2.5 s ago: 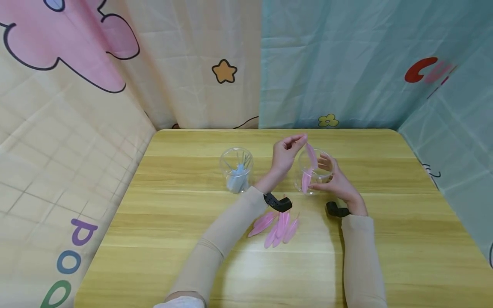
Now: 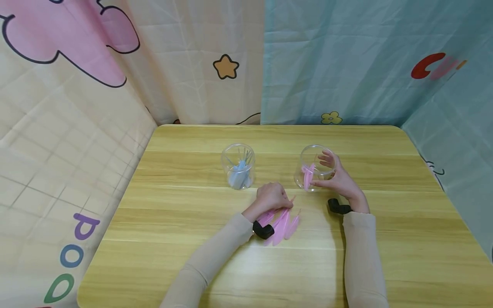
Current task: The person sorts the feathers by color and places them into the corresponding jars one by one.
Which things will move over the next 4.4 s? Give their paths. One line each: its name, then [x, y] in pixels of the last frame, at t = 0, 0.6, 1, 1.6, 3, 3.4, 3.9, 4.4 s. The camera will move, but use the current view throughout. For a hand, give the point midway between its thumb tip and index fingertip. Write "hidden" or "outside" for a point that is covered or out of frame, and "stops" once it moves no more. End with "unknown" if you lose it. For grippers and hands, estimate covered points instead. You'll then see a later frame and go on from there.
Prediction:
pink feather: [283, 218] [286, 208] [298, 187] [316, 152] hidden hidden hidden hidden
pink feather: hidden [279, 228] [279, 228] [279, 228] [279, 228] [278, 223] [275, 220] [280, 217]
left hand: [287, 207] [292, 193] [299, 166] [305, 136] [293, 209] [290, 210] [290, 208] [291, 198]

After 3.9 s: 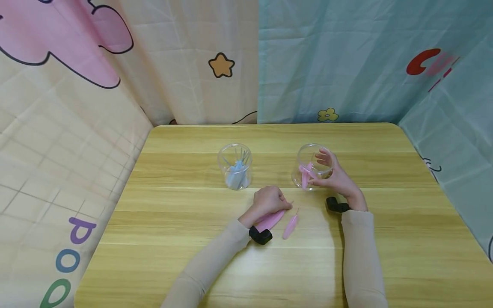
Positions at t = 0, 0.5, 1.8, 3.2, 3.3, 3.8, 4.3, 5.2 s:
pink feather: [273, 221] [278, 217] [309, 152] hidden hidden hidden hidden hidden
pink feather: [259, 222] [259, 222] [259, 222] [259, 222] [259, 222] [254, 223] [260, 217] [297, 169]
left hand: [287, 208] [288, 198] [304, 130] [274, 212] [273, 213] [274, 215] [277, 209] [303, 152]

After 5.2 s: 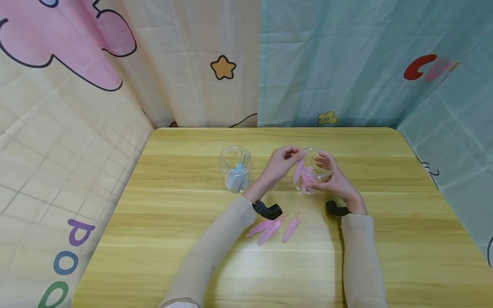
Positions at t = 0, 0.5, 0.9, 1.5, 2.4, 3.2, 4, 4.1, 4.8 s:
pink feather: [298, 170] [311, 155] hidden hidden hidden hidden hidden hidden hidden
pink feather: [259, 227] [259, 227] [259, 227] [259, 227] [259, 227] [259, 229] [270, 216] [273, 214] [308, 166]
left hand: [304, 155] [313, 138] [305, 148] [290, 194] [277, 222] [278, 223] [284, 201] [286, 197] [305, 138]

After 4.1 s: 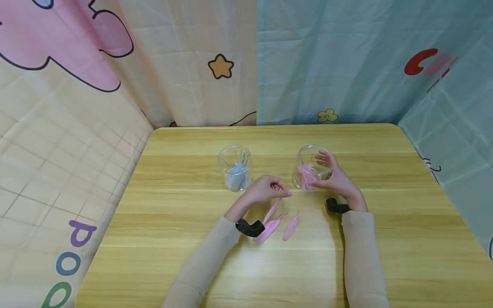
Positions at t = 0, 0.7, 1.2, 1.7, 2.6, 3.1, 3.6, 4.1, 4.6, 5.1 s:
pink feather: [271, 212] [306, 163] hidden hidden hidden hidden hidden hidden hidden hidden
pink feather: [267, 227] [267, 227] [267, 227] [267, 227] [267, 227] [264, 230] [269, 224] [279, 206] [304, 166] hidden
left hand: [287, 196] [305, 135] [310, 138] [296, 163] [280, 219] [281, 222] [285, 211] [292, 188] [304, 141] [302, 143]

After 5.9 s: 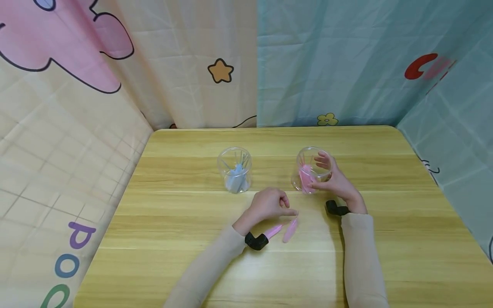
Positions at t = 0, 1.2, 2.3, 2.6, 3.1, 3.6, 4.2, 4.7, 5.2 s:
pink feather: [271, 233] [267, 236] [266, 234] [271, 222] [297, 176] [311, 152] hidden hidden hidden
left hand: [291, 212] [282, 229] [280, 226] [285, 209] [297, 155] [305, 133] [308, 158] [308, 192] [299, 224]

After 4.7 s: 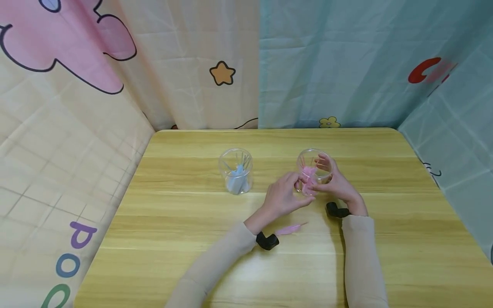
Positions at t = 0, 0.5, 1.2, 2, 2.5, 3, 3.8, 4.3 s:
pink feather: [288, 230] hidden hidden hidden hidden [301, 163] hidden hidden
left hand: [308, 193] [300, 226] [299, 225] [298, 221] [302, 204] [301, 147] [300, 148] [285, 166]

